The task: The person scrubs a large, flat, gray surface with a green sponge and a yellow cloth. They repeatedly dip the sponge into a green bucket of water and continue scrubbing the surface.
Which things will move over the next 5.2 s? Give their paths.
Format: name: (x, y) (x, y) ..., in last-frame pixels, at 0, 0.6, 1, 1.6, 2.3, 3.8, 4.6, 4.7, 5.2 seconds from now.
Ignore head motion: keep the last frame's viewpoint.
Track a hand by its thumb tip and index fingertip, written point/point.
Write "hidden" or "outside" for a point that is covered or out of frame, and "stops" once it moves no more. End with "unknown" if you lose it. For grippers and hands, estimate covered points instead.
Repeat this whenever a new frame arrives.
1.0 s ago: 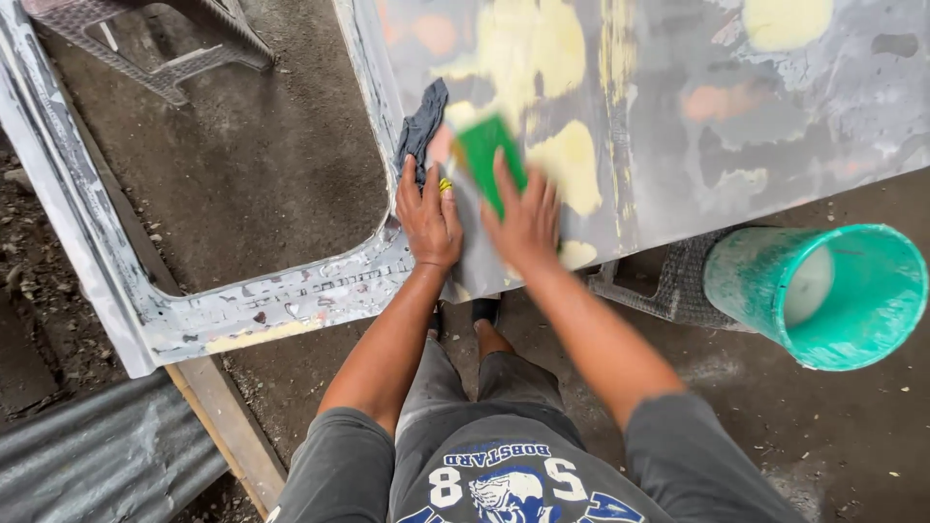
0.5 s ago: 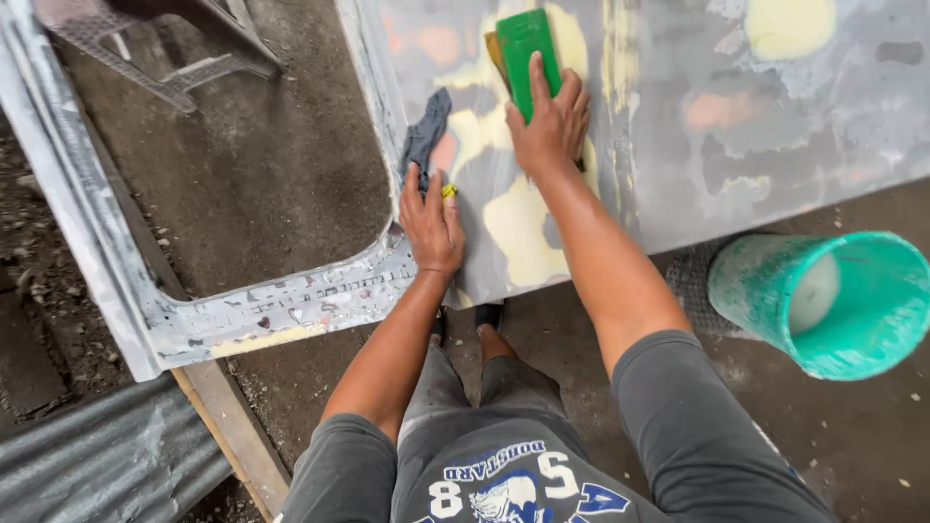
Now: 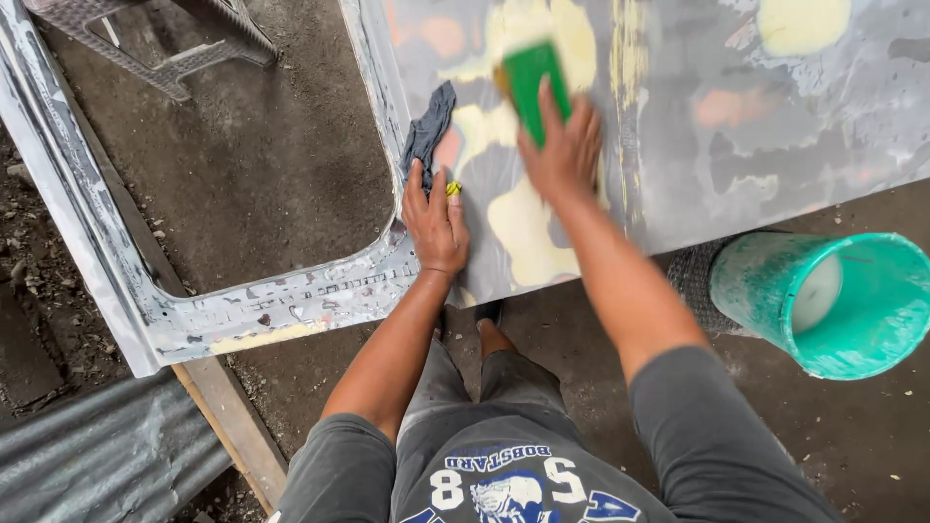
green sanding sponge block: (541, 99) (515, 139) (514, 249) (516, 233) (518, 250) (512, 114) (589, 170) (601, 177) (646, 173)
gray and yellow cloth: (430, 138) (430, 137) (431, 141) (430, 142) (436, 140) (433, 139) (506, 218) (505, 208) (553, 55)
left hand: (455, 198)/(442, 170) (453, 203)/(440, 174) (453, 203)/(440, 174) (457, 199)/(444, 172) (456, 202)/(445, 173) (459, 202)/(447, 173) (558, 292)/(563, 251) (552, 266)/(561, 222) (592, 75)/(594, 24)
right hand: (521, 136)/(545, 77) (500, 172)/(519, 115) (499, 275)/(511, 225) (503, 267)/(515, 217) (504, 275)/(517, 225) (496, 152)/(516, 96) (564, 201)/(597, 154) (573, 212)/(609, 164) (616, 183)/(662, 148)

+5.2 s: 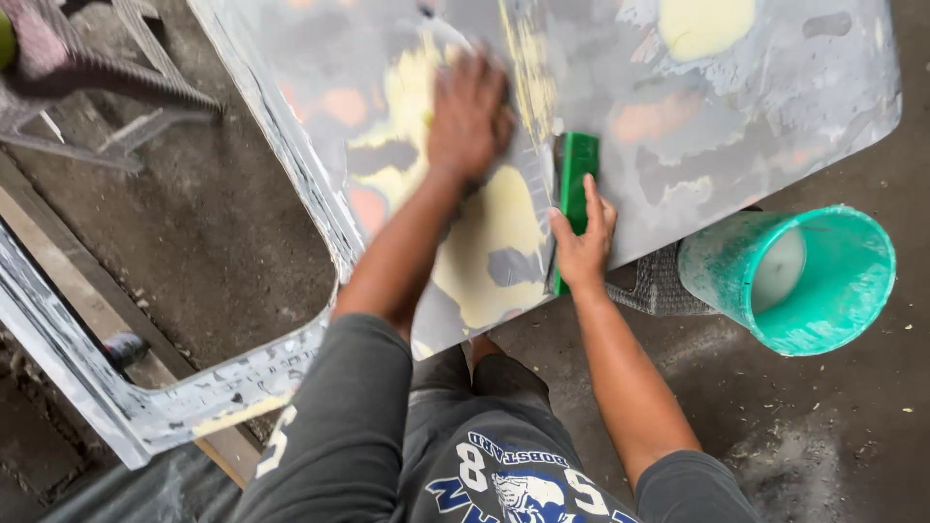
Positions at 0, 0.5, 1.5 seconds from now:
green sanding sponge block: (575, 200) (608, 223) (770, 321)
gray and yellow cloth: (462, 99) (460, 192) (694, 264)
left hand: (505, 111)/(496, 62) (481, 228)/(489, 193) (702, 234)/(699, 223)
right hand: (549, 213)/(586, 173) (600, 223)/(628, 196) (803, 319)/(760, 311)

